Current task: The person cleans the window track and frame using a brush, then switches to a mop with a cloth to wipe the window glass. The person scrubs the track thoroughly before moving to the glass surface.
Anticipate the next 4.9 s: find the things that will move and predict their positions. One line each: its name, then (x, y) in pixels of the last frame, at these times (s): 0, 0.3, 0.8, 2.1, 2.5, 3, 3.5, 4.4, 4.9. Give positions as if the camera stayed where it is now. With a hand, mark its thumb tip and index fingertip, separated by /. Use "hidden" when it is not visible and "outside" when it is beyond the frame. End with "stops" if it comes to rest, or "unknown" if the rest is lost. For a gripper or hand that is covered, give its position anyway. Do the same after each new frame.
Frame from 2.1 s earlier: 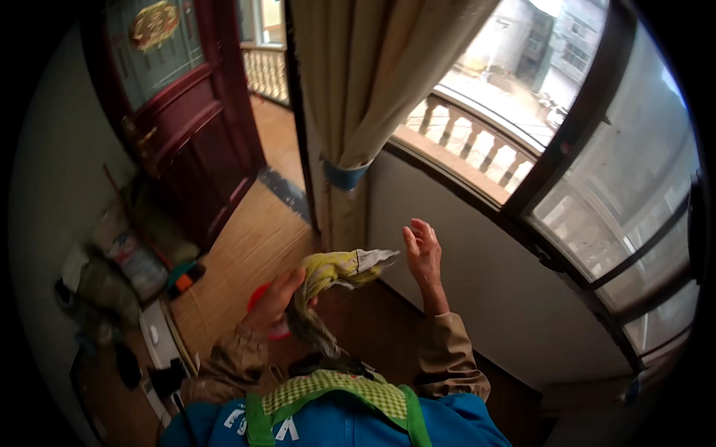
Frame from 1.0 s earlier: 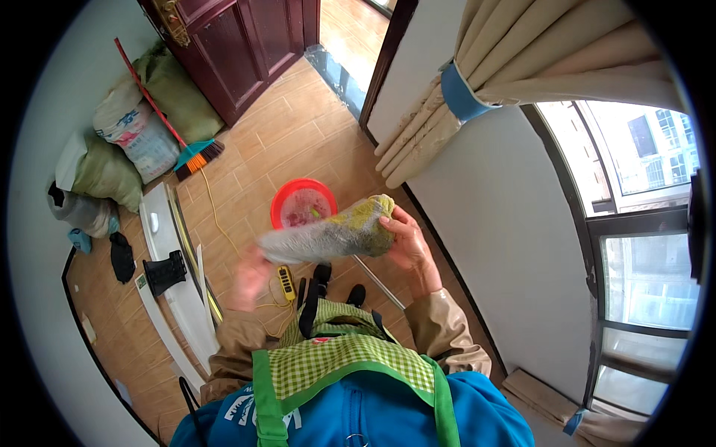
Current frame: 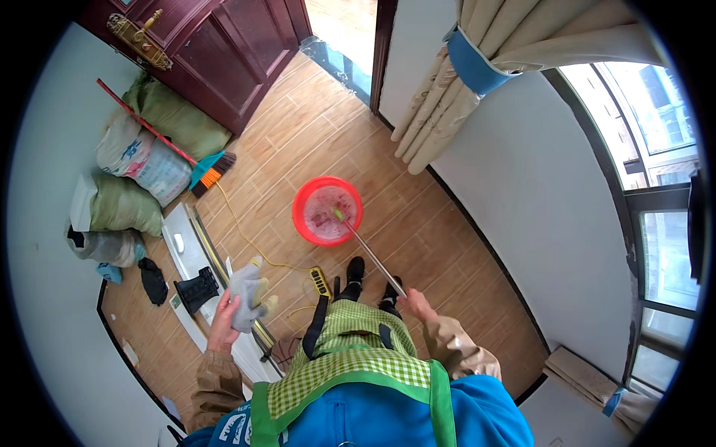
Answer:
yellow and grey cloth: (251, 295) (264, 276) (301, 290) (279, 322) (261, 305) (305, 192) (476, 191) hidden hidden
green-headed mop with metal pole: (370, 253) (384, 273) (393, 301) (381, 298) (408, 290) (420, 347) (468, 351) hidden hidden
left hand: (240, 298)/(242, 282) (239, 286)/(243, 272) (260, 292)/(263, 278) (241, 318)/(242, 304) (232, 280)/(233, 262) (293, 175)/(308, 163) (449, 131)/(447, 113) unknown
right hand: (400, 299)/(404, 296) (431, 339)/(436, 325) (422, 339)/(422, 339) (390, 309)/(393, 313) (436, 336)/(439, 318) (474, 437)/(472, 429) (455, 432)/(458, 422) (510, 425)/(525, 427) (590, 394)/(601, 400)

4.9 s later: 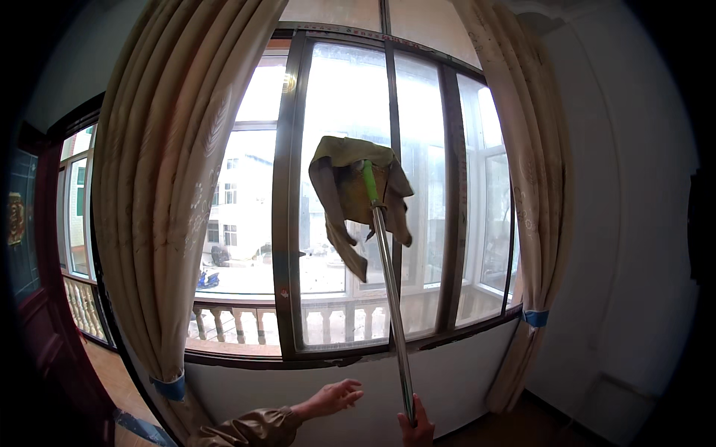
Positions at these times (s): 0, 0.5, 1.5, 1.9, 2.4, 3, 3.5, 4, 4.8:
yellow and grey cloth: (356, 190) (332, 170) (355, 179) (363, 184) (354, 175) (341, 183) (318, 189) (303, 193) (349, 108)
green-headed mop with metal pole: (389, 285) (393, 267) (381, 273) (392, 270) (390, 255) (380, 252) (353, 254) (329, 257) (322, 199)
dark-framed sliding window pane: (369, 196) (369, 196) (369, 196) (369, 196) (344, 212) (308, 209) (278, 216) (274, 213) (315, 215)
left hand: (359, 392)/(359, 385) (262, 334)/(258, 324) (245, 279)/(250, 266) (283, 290)/(287, 283) (262, 291)/(264, 282) (224, 292)/(227, 282) (198, 288)/(203, 282) (202, 295)/(201, 285) (317, 267)/(328, 281)
right hand: (401, 416)/(420, 398) (410, 410)/(423, 393) (357, 399)/(375, 386) (375, 401)/(390, 389) (385, 378)/(400, 364) (386, 364)/(396, 350) (367, 362)/(376, 348) (339, 379)/(346, 363) (310, 208)/(317, 206)

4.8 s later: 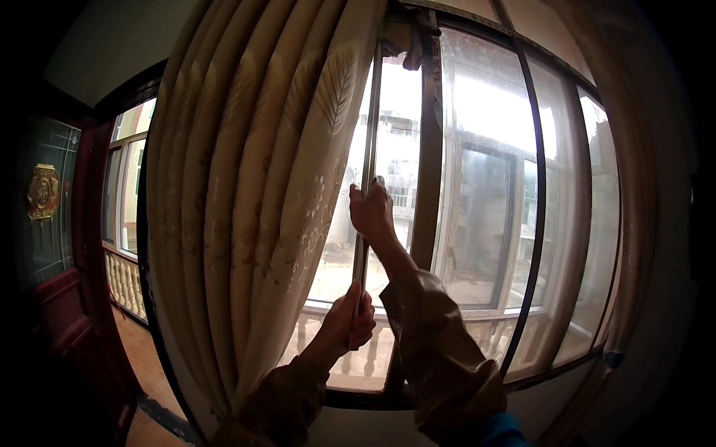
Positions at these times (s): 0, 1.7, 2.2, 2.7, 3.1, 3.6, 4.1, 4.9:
yellow and grey cloth: (405, 36) (365, 291) (377, 94) (328, 271) (280, 91) (260, 124) (316, 65) (221, 94)
green-headed mop with metal pole: (368, 179) (330, 389) (349, 201) (342, 352) (320, 173) (307, 212) (329, 149) (244, 171)
beige curtain with blue tieback: (252, 190) (252, 190) (252, 190) (214, 193) (100, 156) (65, 164) (67, 164) (95, 186)
left hand: (348, 287)/(364, 312) outside (342, 376)/(342, 389) (236, 333)/(236, 311) (68, 246)/(79, 225) (47, 252)/(55, 235) (42, 253)/(48, 238) (80, 267)/(86, 256)
right hand: (349, 192)/(363, 191) (283, 439)/(289, 434) (345, 217)/(359, 191) (325, 423)/(330, 408) (314, 195)/(322, 167) (308, 257)/(316, 235) (320, 164)/(331, 140) (239, 197)/(250, 172)

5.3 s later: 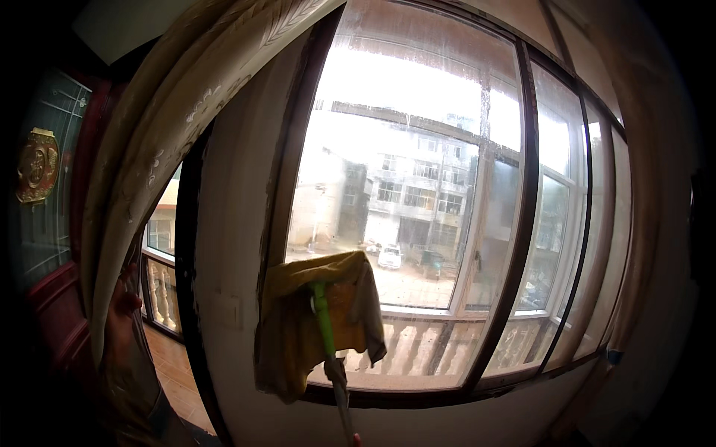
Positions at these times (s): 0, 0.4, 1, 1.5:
yellow and grey cloth: (317, 316) (337, 179) (377, 53) (324, 317)
green-headed mop with metal pole: (339, 397) (361, 295) (391, 147) (367, 401)
beige curtain with blue tieback: (151, 145) (147, 161) (135, 177) (180, 218)
left hand: (112, 279)/(117, 263) (110, 273)/(116, 258) (102, 283)/(113, 268) (177, 295)/(185, 286)
right hand: (348, 446)/(356, 431) (348, 348)/(367, 324) (374, 149)/(393, 120) outside/(388, 429)

